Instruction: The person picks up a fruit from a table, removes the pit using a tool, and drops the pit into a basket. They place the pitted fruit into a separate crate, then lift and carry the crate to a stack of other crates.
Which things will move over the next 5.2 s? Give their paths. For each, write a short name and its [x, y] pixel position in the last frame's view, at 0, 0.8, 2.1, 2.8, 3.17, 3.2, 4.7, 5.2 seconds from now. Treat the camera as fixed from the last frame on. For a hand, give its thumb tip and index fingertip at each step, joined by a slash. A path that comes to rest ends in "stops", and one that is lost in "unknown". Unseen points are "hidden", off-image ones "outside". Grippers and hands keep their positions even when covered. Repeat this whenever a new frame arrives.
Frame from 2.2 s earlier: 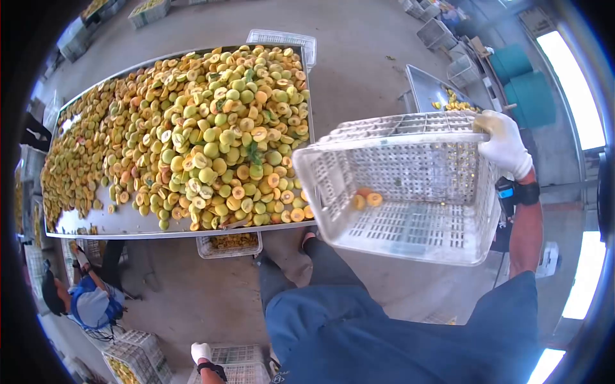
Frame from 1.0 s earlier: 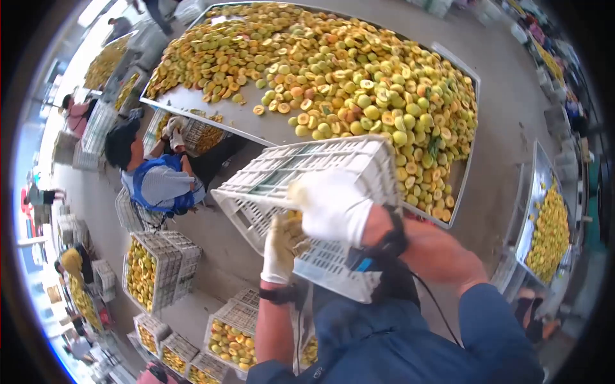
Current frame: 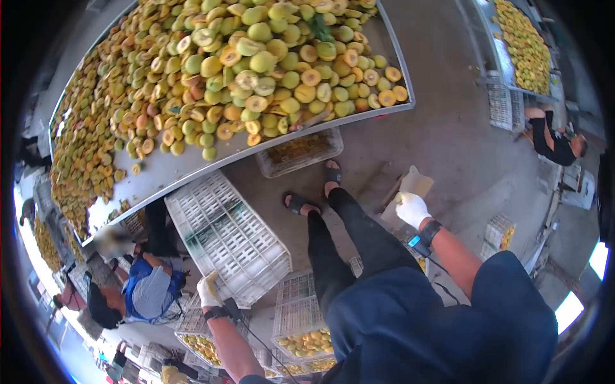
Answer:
white plastic crate: [229, 238] [220, 224] [217, 220] [213, 220] [213, 223] [217, 222] [232, 214] [232, 214]
metal pitting knife: hidden [327, 126] [327, 126] [327, 126] [327, 126] [327, 126] [329, 124] [351, 117]
small stool with cardboard seat: [406, 197] [393, 190] [326, 205] [323, 216] hidden hidden hidden hidden
yellow-green peach half: [205, 188] [205, 188] [205, 188] [205, 188] [205, 188] [205, 188] [221, 176] [216, 185]
left hand: [214, 273]/[214, 268] [254, 245]/[250, 248] [234, 204]/[234, 207] [236, 206]/[235, 210] [240, 205]/[238, 206] [242, 206]/[239, 207] [223, 181]/[216, 177] [234, 181]/[228, 183]
right hand: [398, 205]/[398, 202] [388, 200]/[389, 198] [339, 197]/[338, 196] [361, 210]/[359, 208] [364, 207]/[362, 204] [366, 207]/[364, 204] [344, 124]/[335, 117] [357, 122]/[357, 105]

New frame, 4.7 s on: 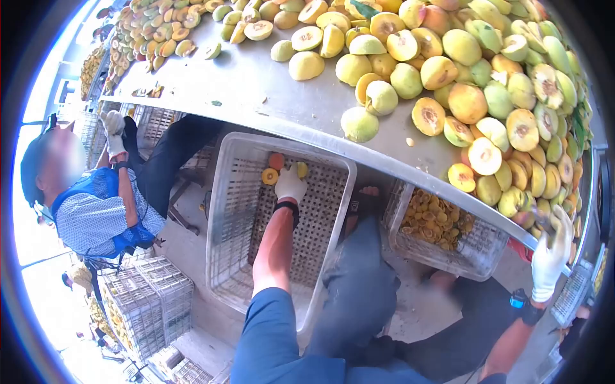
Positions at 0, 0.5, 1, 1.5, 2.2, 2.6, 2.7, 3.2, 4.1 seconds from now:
metal pitting knife: [543, 221] [559, 229] [555, 242] [540, 236] [533, 219] [546, 226] [550, 237] [551, 272] [496, 290]
yellow-green peach half: [301, 170] [293, 174] [278, 182] hidden hidden [291, 189] [277, 185] [383, 109] [377, 347]
orange peach half: [270, 177] [270, 177] [266, 178] [262, 179] [280, 203] [292, 217] [283, 225] [452, 162] [452, 162]
reddish peach half: [277, 161] [277, 161] [277, 161] [277, 161] [281, 162] [307, 154] [317, 151] [426, 127] [426, 127]
left hand: [301, 177]/[296, 166] [312, 191]/[303, 187] [266, 201]/[288, 171] [283, 177]/[271, 171] [289, 169]/[274, 160] [280, 195]/[301, 181] [263, 200]/[290, 170] [417, 87]/[413, 81] [338, 358]/[379, 357]
right hand: [551, 234]/[554, 216] [555, 240]/[567, 219] [538, 271]/[541, 235] [531, 255]/[535, 221] [538, 229]/[550, 197] [538, 247]/[541, 212] [540, 261]/[542, 223] [538, 296]/[552, 261] [505, 290]/[504, 260]

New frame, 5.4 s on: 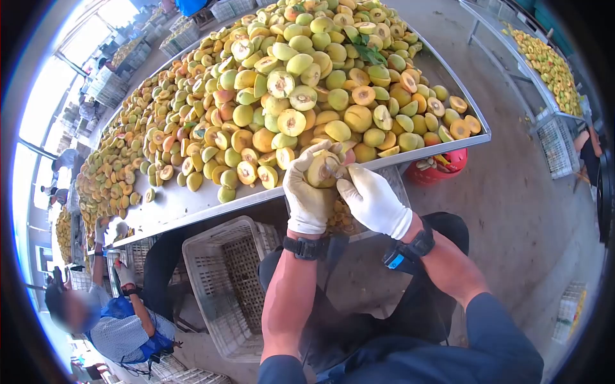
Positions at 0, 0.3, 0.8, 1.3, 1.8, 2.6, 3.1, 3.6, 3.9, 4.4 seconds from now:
metal pitting knife: [342, 173] [332, 181] [328, 178] [329, 181] [331, 197] [338, 209] [346, 209] [352, 203] [355, 200] [357, 200]
yellow-green peach half: [323, 169] [315, 169] [312, 170] [316, 175] [330, 183] [338, 192] [344, 193] [252, 216] hidden hidden
left hand: [305, 157]/[324, 143] [296, 157]/[317, 147] [292, 159]/[313, 145] [301, 166]/[317, 152] [332, 169]/[338, 169] [336, 160]/[346, 176] [345, 161]/[356, 177] [229, 206]/[239, 185] [216, 273]/[207, 269] [301, 240]/[294, 233]
right hand: [339, 186]/[345, 180] [329, 190]/[337, 187] [328, 186]/[335, 184] [327, 192]/[334, 189] [329, 209]/[335, 207] [338, 211]/[340, 234] [351, 212]/[353, 236] [369, 219]/[353, 192] [363, 218]/[357, 195] [367, 222]/[355, 195]

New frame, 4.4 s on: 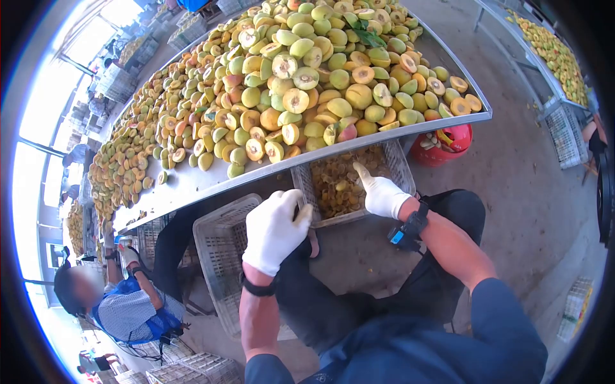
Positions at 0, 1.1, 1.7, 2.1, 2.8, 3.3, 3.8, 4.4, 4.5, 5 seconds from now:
metal pitting knife: [359, 173] [375, 171] [384, 158] [377, 125] [348, 139] [343, 155] [347, 152] [345, 153] [345, 153] [347, 165]
red-blushed peach half: [347, 133] [343, 128] [340, 132] [334, 128] [319, 148] [327, 147] [334, 146] [333, 150] [332, 151] [335, 160]
left hand: [302, 203]/[295, 196] [353, 130]/[333, 136] [348, 127]/[333, 136] [312, 118]/[334, 135] [301, 126]/[335, 137] [310, 131]/[338, 134] [319, 130]/[342, 129] [318, 133]/[338, 134] [318, 134]/[338, 136] [343, 147]/[348, 147]
right hand: [369, 194]/[358, 168] [386, 187]/[377, 170] [393, 172]/[384, 152] [370, 143]/[372, 116] [350, 150]/[347, 136] [346, 165]/[350, 152] [351, 165]/[352, 153] [351, 168]/[350, 155] [351, 168]/[351, 156] [351, 178]/[350, 170]

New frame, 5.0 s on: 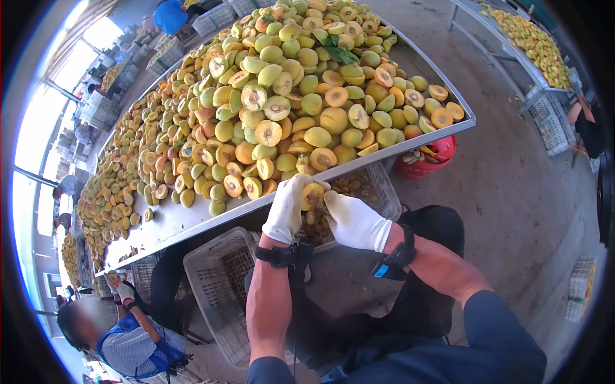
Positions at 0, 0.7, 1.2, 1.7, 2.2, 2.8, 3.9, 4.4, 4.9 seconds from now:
metal pitting knife: [325, 199] hidden hidden [336, 207] [337, 210] [343, 213] hidden hidden [341, 172]
golden peach half: [323, 159] [323, 159] [323, 159] [323, 159] [323, 159] [323, 159] [326, 166] [319, 165] [294, 169]
left hand: [318, 184]/[324, 181] [302, 178]/[309, 166] [321, 182]/[333, 180] [292, 179]/[301, 174] [204, 260]/[208, 259] [252, 225]/[245, 227] [334, 165]/[317, 161] [318, 171]/[314, 167] [281, 169]/[279, 154]
right hand: [330, 212]/[329, 203] [311, 223]/[314, 212] [319, 237]/[321, 236] [357, 225]/[335, 199] [355, 224]/[330, 205] [355, 229]/[343, 211] [351, 237]/[347, 232] [361, 237]/[352, 230] [351, 196]/[344, 163]

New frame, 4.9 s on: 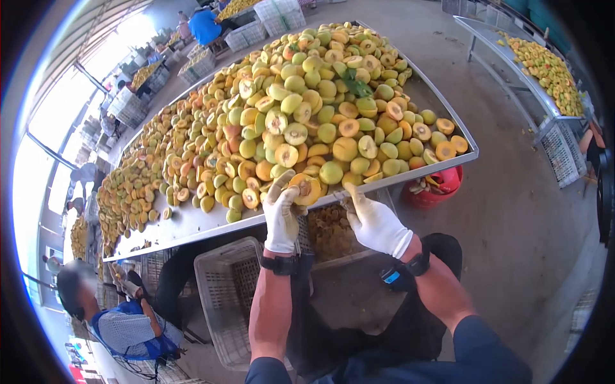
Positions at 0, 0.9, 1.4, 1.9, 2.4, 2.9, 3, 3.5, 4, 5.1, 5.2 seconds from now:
metal pitting knife: [344, 195] [317, 202] [312, 208] [315, 210] [318, 219] hidden hidden hidden [327, 223] [348, 227] [347, 233]
golden peach half: [305, 189] [292, 203] [300, 204] [305, 211] [313, 210] [318, 210] [318, 210] [323, 216] [324, 207] hidden hidden
left hand: [292, 187]/[293, 175] [277, 189]/[295, 184] [289, 188]/[304, 183] [298, 195]/[308, 185] [310, 201]/[319, 196] [314, 204]/[325, 202] [313, 204]/[324, 200] [321, 203]/[330, 204] [315, 197]/[325, 195] [259, 213]/[258, 215] [237, 227]/[235, 233]
right hand: [351, 217]/[348, 188] [322, 216]/[321, 193] [319, 223]/[320, 208] [324, 228]/[325, 219] [325, 236]/[325, 226] [324, 237]/[325, 230] [325, 238]/[326, 231] [323, 242]/[323, 236] [328, 238]/[330, 237] [362, 235]/[361, 226] [359, 240]/[359, 233]

